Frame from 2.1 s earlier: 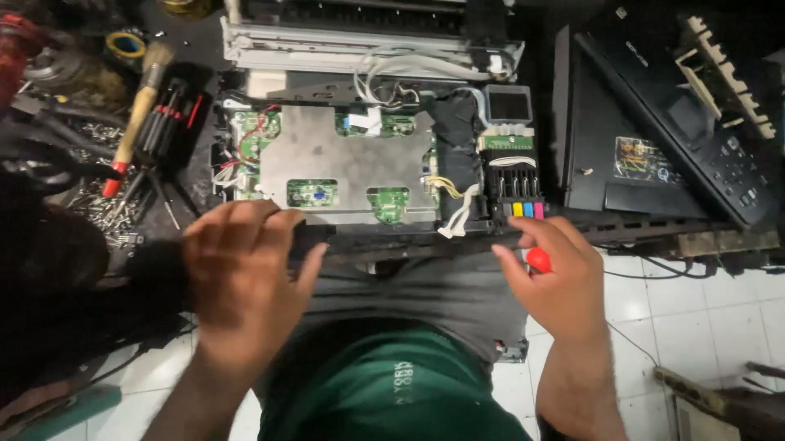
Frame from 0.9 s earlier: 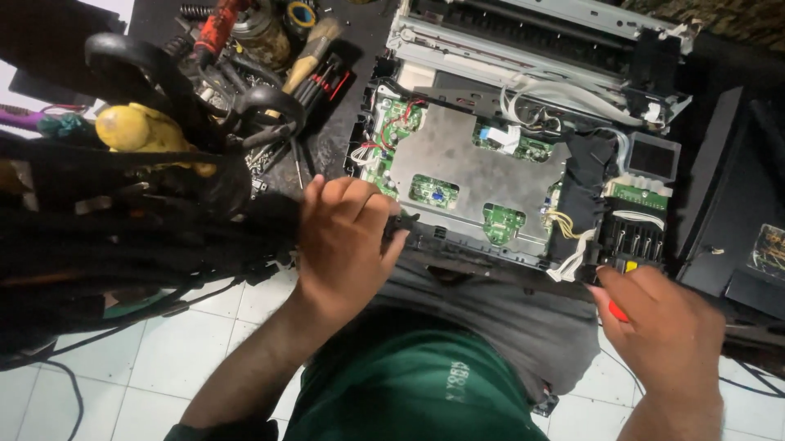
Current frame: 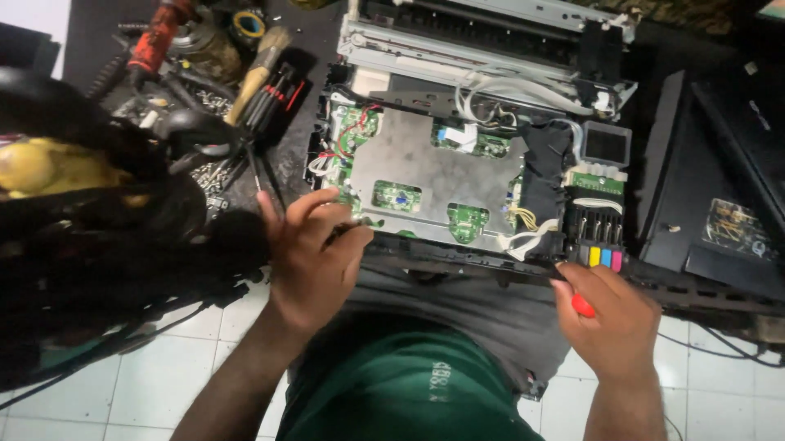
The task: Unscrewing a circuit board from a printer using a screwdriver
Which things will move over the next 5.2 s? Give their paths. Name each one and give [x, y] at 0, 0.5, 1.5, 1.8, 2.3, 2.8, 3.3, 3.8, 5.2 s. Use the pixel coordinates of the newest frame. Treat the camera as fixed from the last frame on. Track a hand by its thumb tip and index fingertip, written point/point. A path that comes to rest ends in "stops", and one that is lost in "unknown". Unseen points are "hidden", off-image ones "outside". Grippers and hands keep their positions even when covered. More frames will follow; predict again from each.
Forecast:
red-handled screwdriver: [583, 305] [584, 332] [763, 333] [550, 384] [537, 375] [550, 380] [612, 336] [633, 301] [497, 335]
long black plastic strip: [460, 257] [458, 282] [721, 204] stops
black plastic corner cover: [309, 181] [309, 181] [309, 181] [309, 181] [309, 181] [322, 227] [315, 233] [306, 234] [293, 319]
left hand: [355, 229]/[367, 240] [372, 244]/[370, 243] [325, 249]/[266, 204] [345, 234]/[310, 191] [366, 237]/[309, 200] [362, 241]/[317, 210] [369, 230]/[311, 206] [360, 233]/[303, 205] [346, 314]/[299, 262]
right hand: [560, 275]/[560, 273] [551, 315]/[558, 309] [725, 305]/outside [536, 378]/[528, 381] [522, 379]/[515, 362] [535, 387]/[522, 372] [580, 305]/[630, 257] [600, 284]/[625, 265] [521, 333]/[479, 273]

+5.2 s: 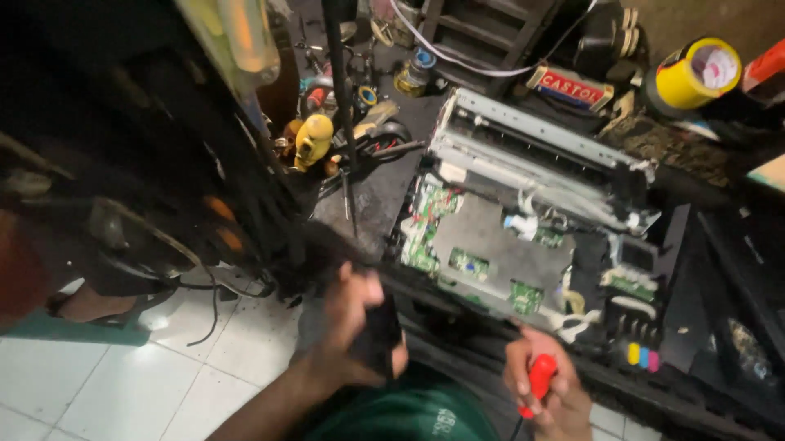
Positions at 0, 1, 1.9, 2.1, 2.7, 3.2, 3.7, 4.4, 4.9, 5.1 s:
red-handled screwdriver: [536, 386] [537, 403] [595, 421] [605, 424] [635, 436] [625, 426] hidden hidden hidden outside
black plastic corner cover: [380, 331] [426, 99] hidden hidden hidden hidden hidden hidden hidden hidden
left hand: [402, 346]/[377, 291] [438, 106]/[401, 65] [380, 142]/[358, 110] [389, 172]/[392, 145] [426, 218]/[451, 200] [425, 208]/[428, 186] [398, 257]/[393, 211] [409, 240]/[395, 194] [413, 238]/[407, 194] [420, 237]/[418, 204]
right hand: [559, 385]/[522, 330] [519, 397]/[490, 358] [575, 416]/[555, 369] [634, 432]/[624, 401] [632, 394]/[638, 375] [600, 408]/[603, 380] [561, 409]/[557, 412] [501, 360]/[505, 358] [559, 398]/[562, 403] [580, 429]/[572, 418]

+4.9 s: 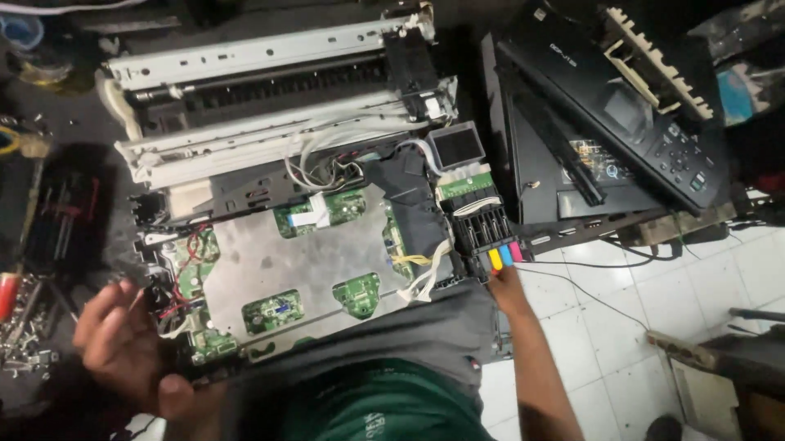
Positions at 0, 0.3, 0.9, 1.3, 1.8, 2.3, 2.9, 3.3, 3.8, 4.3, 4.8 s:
red-handled screwdriver: hidden [529, 320] [484, 339] [480, 337] [488, 351] [644, 360] [553, 356] [538, 362] [554, 354] [539, 373] outside
white and yellow wire bundle: [424, 272] [424, 272] [429, 274] [467, 227] [420, 257] stops
left hand: [164, 380]/[119, 315] [160, 387]/[146, 317] [160, 404]/[156, 324] [161, 408]/[154, 324] outside [383, 316]/[418, 296] [392, 315]/[426, 311] [392, 315]/[429, 306] [394, 316]/[432, 308] [395, 319]/[433, 306] [395, 309]/[433, 299]
right hand: [486, 276]/[490, 278] [505, 322]/[496, 312] [448, 352]/[437, 269] [442, 342]/[470, 233] [450, 360]/[469, 252] outside outside/[722, 284] outside/[688, 276] outside/[725, 313] outside/[712, 285] outside

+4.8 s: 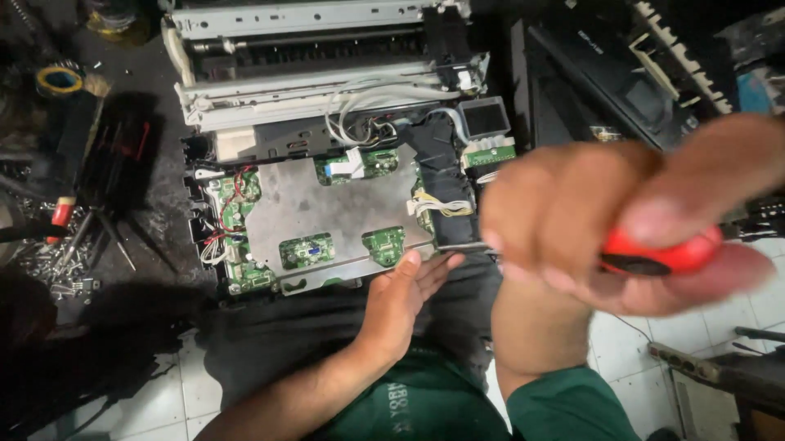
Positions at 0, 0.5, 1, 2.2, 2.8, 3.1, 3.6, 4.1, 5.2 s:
red-handled screwdriver: [632, 254] [623, 219] [598, 231] [743, 268] outside [722, 300] [472, 269] hidden [457, 244]
left hand: [416, 252]/[450, 251] [417, 291]/[433, 256] [486, 245]/[478, 242] [422, 244]/[421, 257] [418, 247]/[426, 246] [409, 248]/[420, 273] [424, 267]/[415, 234] [425, 267]/[406, 252] [407, 254]/[395, 276]
right hand: [758, 260]/[624, 239] outside/[703, 91] [744, 170]/[547, 109] [751, 292]/outside outside outside [444, 257]/[445, 248] [455, 249]/[449, 252] [455, 250]/[450, 229]

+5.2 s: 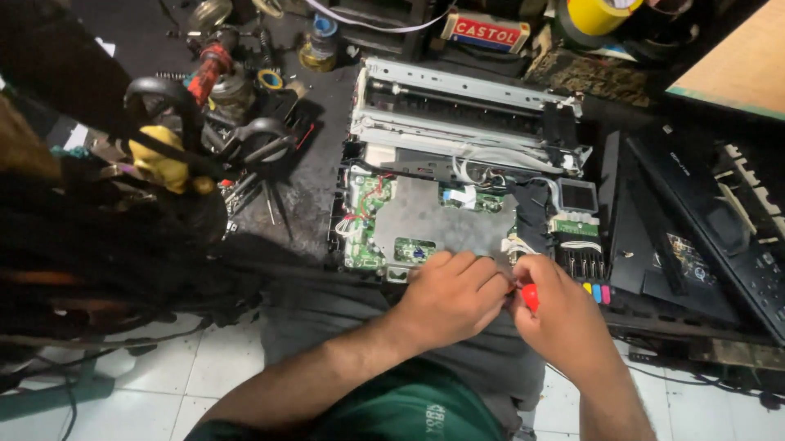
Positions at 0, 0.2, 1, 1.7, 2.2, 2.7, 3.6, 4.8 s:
red-handled screwdriver: [529, 296] [528, 295] [545, 308] [552, 307] [546, 306] [541, 313] [688, 328] [678, 318]
left hand: [503, 281]/[486, 296] [500, 277]/[489, 293] [506, 283]/[493, 286] [511, 296]/[501, 279] [515, 284]/[509, 283] [489, 324]/[506, 327] [488, 291]/[503, 311] [491, 290]/[504, 307]
right hand: [525, 302]/[525, 282] [524, 300]/[522, 279] [522, 299]/[517, 287] [529, 297]/[520, 292] [528, 292]/[519, 293] [531, 295]/[522, 292] outside outside

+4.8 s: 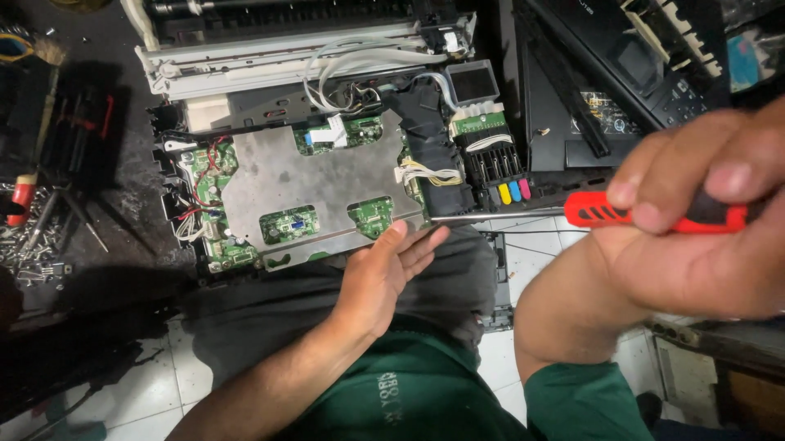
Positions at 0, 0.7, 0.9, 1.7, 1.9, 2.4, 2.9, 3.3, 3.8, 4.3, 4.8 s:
red-handled screwdriver: [585, 211] [628, 204] [510, 215] [465, 221] [457, 222] [437, 219] [452, 218] [461, 227] [458, 222] [450, 235] [452, 227]
left hand: [400, 226]/[422, 237] [402, 225]/[429, 220] [398, 224]/[436, 221] [396, 221]/[429, 228] [396, 225]/[428, 230] [398, 219]/[427, 226] [398, 221]/[427, 225] [434, 289]/[433, 257] [448, 314]/[459, 299] [439, 281]/[451, 277] [429, 294]/[448, 292]
right hand: outside/[727, 185] [777, 158]/[749, 115] [474, 201]/[461, 186] [430, 222]/[445, 225] [430, 223]/[437, 213] [432, 224]/[427, 202] [437, 218]/[425, 199] [435, 224]/[431, 217] [441, 221]/[440, 223] [444, 222]/[433, 219] [439, 222]/[434, 208]

